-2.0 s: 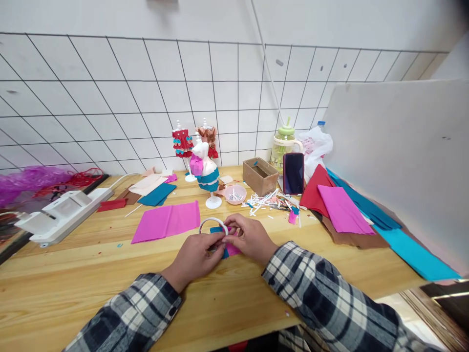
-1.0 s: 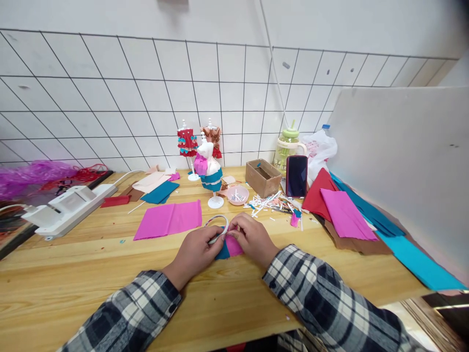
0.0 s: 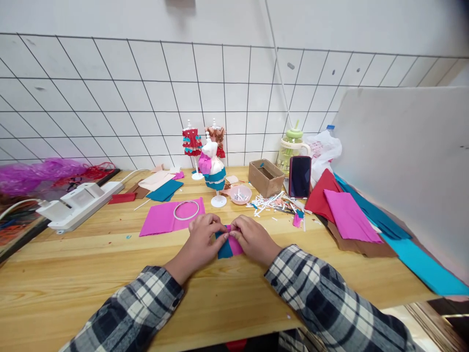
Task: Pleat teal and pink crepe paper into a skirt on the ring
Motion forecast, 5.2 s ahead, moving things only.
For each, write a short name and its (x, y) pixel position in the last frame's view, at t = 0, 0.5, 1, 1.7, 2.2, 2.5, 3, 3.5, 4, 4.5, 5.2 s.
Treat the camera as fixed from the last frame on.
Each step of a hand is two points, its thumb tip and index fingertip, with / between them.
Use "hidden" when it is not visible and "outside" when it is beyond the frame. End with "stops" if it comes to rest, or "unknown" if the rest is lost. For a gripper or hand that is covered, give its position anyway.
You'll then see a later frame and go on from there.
left hand: (228, 234)/(228, 234) (226, 228)/(232, 228) (228, 236)/(232, 234) (223, 230)/(223, 234) (224, 233)/(227, 235) (225, 235)/(228, 236) (224, 237)/(222, 244) (226, 235)/(229, 238) stops
right hand: (232, 232)/(233, 235) (236, 225)/(234, 223) (234, 232)/(231, 232) (229, 235)/(221, 232) (229, 237)/(226, 234) stops

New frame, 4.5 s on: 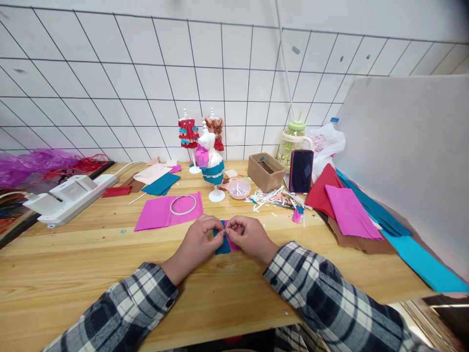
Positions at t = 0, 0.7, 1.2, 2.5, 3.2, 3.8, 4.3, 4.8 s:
left hand: (223, 230)/(224, 235) (222, 229)/(225, 234) (224, 230)/(226, 234) (220, 228)/(224, 229) (232, 226)/(229, 209) (231, 228)/(229, 229) (230, 222)/(228, 225) (232, 224)/(231, 225)
right hand: (227, 232)/(224, 232) (227, 231)/(224, 231) (231, 226)/(230, 227) (226, 228)/(224, 226) (243, 220)/(240, 193) (236, 227)/(233, 204) (233, 223)/(232, 224) (234, 223)/(233, 223)

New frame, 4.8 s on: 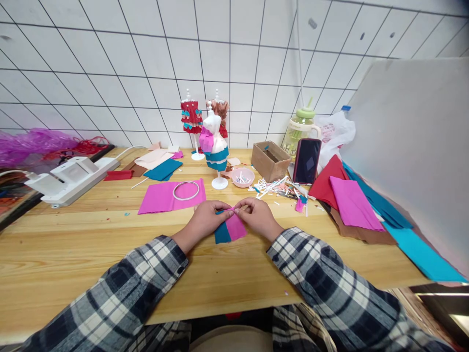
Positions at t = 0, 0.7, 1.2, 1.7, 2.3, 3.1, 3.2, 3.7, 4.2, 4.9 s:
teal and pink crepe paper piece: (229, 226) (225, 220) (230, 224) (228, 225) (228, 226) (230, 228) (229, 228) (235, 188) (232, 213) (232, 210)
left hand: (235, 211)/(233, 212) (232, 207)/(231, 209) (233, 216)/(234, 209) (229, 211)/(230, 211) (228, 214)/(229, 216) (228, 217)/(230, 220) (229, 213)/(229, 212) (206, 189)/(210, 185) (237, 228)/(238, 210) (232, 218)/(230, 219)
right hand: (236, 211)/(235, 210) (238, 204)/(236, 198) (236, 210)/(236, 211) (238, 212)/(235, 204) (241, 213)/(236, 214) (238, 215)/(235, 215) (240, 216)/(237, 216) (247, 199)/(245, 198) (244, 220)/(237, 209) (238, 219)/(238, 216)

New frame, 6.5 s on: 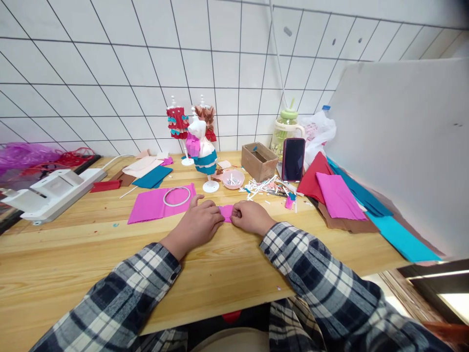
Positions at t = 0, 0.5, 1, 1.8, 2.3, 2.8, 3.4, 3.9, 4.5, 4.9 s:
thin white tape ring: (177, 197) (177, 197) (177, 197) (177, 197) (177, 197) (177, 197) (177, 197) (177, 197) (220, 205) (212, 206)
teal and pink crepe paper piece: (226, 213) (222, 216) (223, 213) (218, 229) (223, 230) (227, 229) (224, 226) (223, 222) stops
left hand: (221, 221)/(224, 224) (224, 223)/(224, 221) (224, 218)/(224, 219) (222, 219)/(220, 222) (222, 223)/(222, 222) (219, 222)/(220, 224) (216, 218)/(220, 215) (175, 205)/(175, 206) (223, 220)/(227, 216) (222, 221)/(225, 220)
right hand: (233, 217)/(235, 218) (230, 221)/(230, 219) (230, 221)/(230, 217) (229, 217)/(225, 211) (231, 221)/(228, 219) (234, 220)/(230, 221) (245, 209)/(232, 205) (244, 207)/(234, 206) (223, 214)/(225, 195) (224, 217)/(224, 209)

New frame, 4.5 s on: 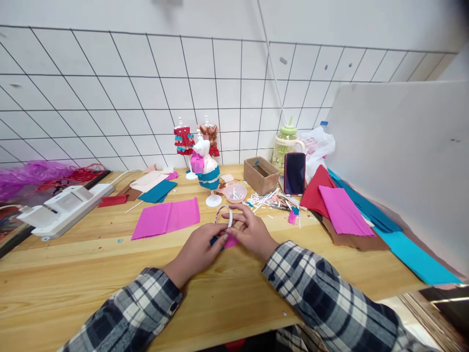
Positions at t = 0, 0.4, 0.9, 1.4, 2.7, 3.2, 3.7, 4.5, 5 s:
thin white tape ring: (224, 221) (216, 222) (212, 223) (212, 223) (217, 220) (183, 208) (181, 213) stops
left hand: (226, 236)/(230, 232) (226, 238)/(229, 235) (224, 234)/(228, 232) (224, 232)/(227, 233) (205, 216)/(210, 222) (198, 216)/(196, 214) (226, 233)/(226, 237) (224, 234)/(232, 225) (224, 230)/(226, 233)
right hand: (227, 230)/(228, 210) (228, 233)/(228, 225) (228, 233)/(228, 229) (230, 229)/(225, 226) (228, 228)/(223, 229) (236, 222)/(235, 222) (230, 234)/(228, 233) (229, 227)/(227, 225) (228, 227)/(225, 229)

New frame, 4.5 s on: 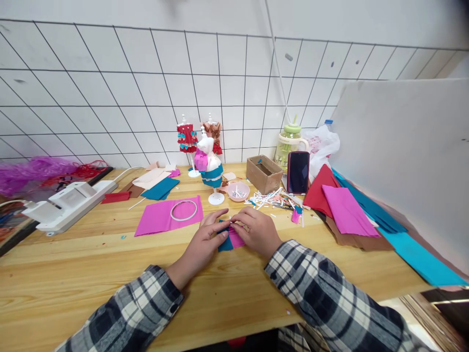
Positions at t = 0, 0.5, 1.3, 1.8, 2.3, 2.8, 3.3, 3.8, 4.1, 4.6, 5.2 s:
left hand: (227, 232)/(234, 223) (227, 227)/(229, 231) (225, 229)/(228, 232) (223, 233)/(229, 235) (224, 227)/(228, 226) (226, 229)/(230, 229) (227, 229)/(234, 222) (229, 232)/(230, 218) (229, 236)/(232, 231) (227, 228)/(227, 229) (229, 228)/(228, 230)
right hand: (232, 224)/(230, 223) (231, 225)/(228, 227) (229, 231)/(227, 229) (233, 229)/(232, 230) (250, 211)/(245, 206) (230, 226)/(228, 221) (235, 219)/(236, 220) (239, 229)/(236, 199) (235, 233)/(229, 203) (233, 227)/(232, 227) (231, 228)/(231, 226)

